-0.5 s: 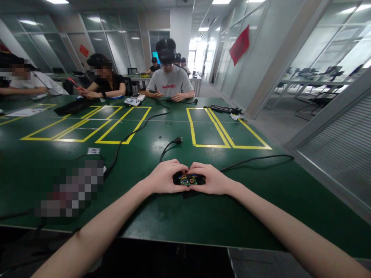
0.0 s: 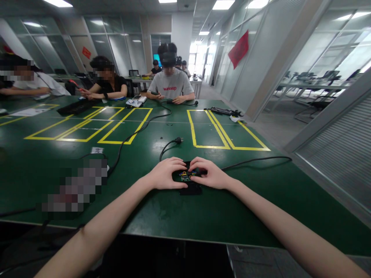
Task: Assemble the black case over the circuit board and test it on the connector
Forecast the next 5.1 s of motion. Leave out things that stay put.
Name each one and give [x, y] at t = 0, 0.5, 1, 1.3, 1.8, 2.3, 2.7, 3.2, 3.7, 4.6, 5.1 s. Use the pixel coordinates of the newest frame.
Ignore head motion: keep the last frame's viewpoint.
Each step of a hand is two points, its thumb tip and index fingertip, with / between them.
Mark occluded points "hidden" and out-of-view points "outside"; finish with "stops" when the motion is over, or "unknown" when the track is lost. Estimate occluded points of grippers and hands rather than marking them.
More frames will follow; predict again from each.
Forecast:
circuit board with power cord: [187, 177] [188, 169] [186, 168] [185, 166] [188, 172] [187, 169] [188, 170] [188, 171] [188, 171] [186, 166] [186, 166]
left hand: [186, 188]/[188, 172] [179, 167]/[180, 168] [175, 168]/[176, 168] [175, 166]/[176, 166] [175, 170]/[176, 171] [175, 170]/[176, 170] [178, 170]/[180, 172] [178, 169]/[181, 171] [179, 170]/[179, 173] [176, 165]/[179, 167] [179, 168]/[180, 155]
right hand: [191, 179]/[189, 175] [190, 174]/[186, 166] [190, 173]/[187, 165] [193, 168]/[191, 162] [200, 169]/[200, 172] [197, 167]/[200, 172] [197, 168]/[201, 174] [197, 168]/[200, 174] [196, 170]/[200, 175] [198, 168]/[195, 169] [195, 158]/[196, 157]

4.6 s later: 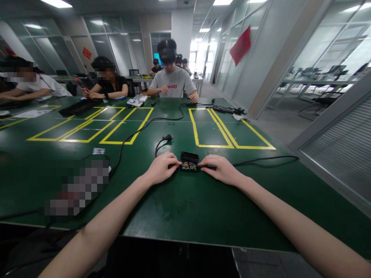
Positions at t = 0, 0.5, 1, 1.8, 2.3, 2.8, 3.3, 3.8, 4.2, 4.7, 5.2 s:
black case bottom half: [190, 170] [190, 170] [189, 171] [189, 171] [190, 171] [190, 172] [188, 174] [192, 174] [195, 174] [195, 177] [189, 173]
black case top half: [190, 157] [189, 157] [190, 158] [190, 159] [190, 166] [190, 167] [188, 170] [192, 170] [196, 170] [195, 172] [190, 169]
left hand: [178, 165]/[182, 167] [182, 168]/[182, 155] [184, 172]/[185, 155] [184, 173]/[184, 154] [184, 173]/[184, 167] [184, 174]/[188, 165] [187, 176]/[191, 167] [190, 176]/[190, 170] [193, 178]/[190, 171] [192, 172]/[187, 173] [192, 178]/[189, 169]
right hand: [201, 168]/[198, 169] [198, 157]/[198, 157] [198, 159]/[197, 154] [197, 161]/[195, 158] [197, 173]/[195, 167] [196, 175]/[192, 167] [190, 177]/[189, 168] [191, 178]/[194, 172] [195, 179]/[196, 173] [201, 172]/[193, 168] [194, 170]/[189, 169]

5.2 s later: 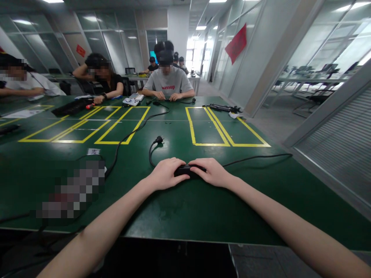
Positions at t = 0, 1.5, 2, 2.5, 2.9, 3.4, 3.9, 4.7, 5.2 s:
black case bottom half: [187, 172] [192, 173] hidden [241, 148] [184, 182] stops
black case top half: [187, 168] [190, 171] [249, 127] [246, 142] [251, 142] [254, 143] hidden hidden hidden
left hand: [189, 177]/[186, 168] [189, 176]/[188, 166] [184, 172]/[186, 170] stops
right hand: [191, 169]/[187, 168] [193, 174]/[192, 170] [245, 129]/[250, 133] [240, 144]/[246, 142] [255, 142]/[252, 143] [244, 142]/[249, 139] [238, 144]/[242, 145] unknown

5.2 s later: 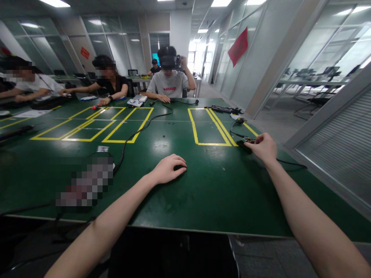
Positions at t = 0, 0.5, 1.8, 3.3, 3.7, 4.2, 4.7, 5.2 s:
circuit board with power cord: [250, 141] [246, 145] [185, 170] [184, 163] [184, 162] [186, 170] stops
left hand: [186, 169]/[187, 170] [186, 170]/[187, 170] [187, 178]/[188, 164] [173, 165]/[172, 167] [174, 162]/[172, 164] [175, 168]/[173, 170] [175, 172]/[173, 172] [174, 173]/[173, 173]
right hand: [245, 143]/[253, 141] [237, 146]/[242, 145] [195, 169]/[196, 172] [195, 165]/[196, 168] [195, 161]/[194, 164] [199, 167]/[197, 170] stops

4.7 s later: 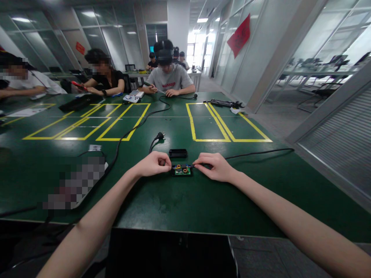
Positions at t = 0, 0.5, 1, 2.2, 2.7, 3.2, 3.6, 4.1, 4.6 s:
black case bottom half: [183, 174] [183, 174] [183, 174] [183, 174] [183, 174] [183, 174] [183, 174] [183, 174] [182, 166]
black case top half: [179, 153] [179, 153] [179, 153] [179, 153] [180, 153] [181, 154] [181, 153] [182, 161] [182, 161]
left hand: [171, 170]/[169, 171] [170, 171]/[169, 172] [172, 171]/[169, 171] [168, 156]/[171, 156] [171, 155]/[171, 155] [173, 157]/[170, 155] [173, 157]/[170, 155] [174, 156]/[172, 157] [177, 158]/[175, 160]
right hand: [195, 166]/[193, 169] [195, 167]/[192, 169] [194, 167]/[193, 170] [192, 161]/[191, 163] [192, 158]/[186, 156] [194, 156]/[189, 156] [194, 155]/[189, 157] [195, 160]/[194, 162] [190, 166]/[189, 162]

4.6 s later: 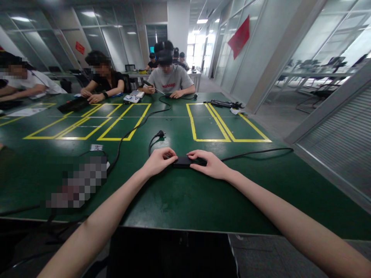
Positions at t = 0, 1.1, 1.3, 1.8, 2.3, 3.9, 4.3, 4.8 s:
black case bottom half: [183, 165] [185, 166] [185, 164] [194, 166] [193, 166] [249, 138] [245, 140] [245, 140]
black case top half: [183, 161] [186, 162] [185, 160] [195, 162] [193, 162] [250, 135] [253, 134] [254, 137]
left hand: [178, 158]/[176, 160] [187, 170]/[178, 164] [184, 166]/[183, 160] [187, 164]/[196, 157] [189, 170]/[187, 161] [181, 161]/[183, 159] [181, 162]/[183, 161] [180, 162]/[182, 163]
right hand: [191, 166]/[190, 162] [189, 168]/[186, 161] [190, 165]/[187, 159] [195, 157]/[191, 161] [193, 170]/[190, 162] [242, 138]/[253, 136] [259, 134]/[256, 136] [248, 135]/[251, 135]

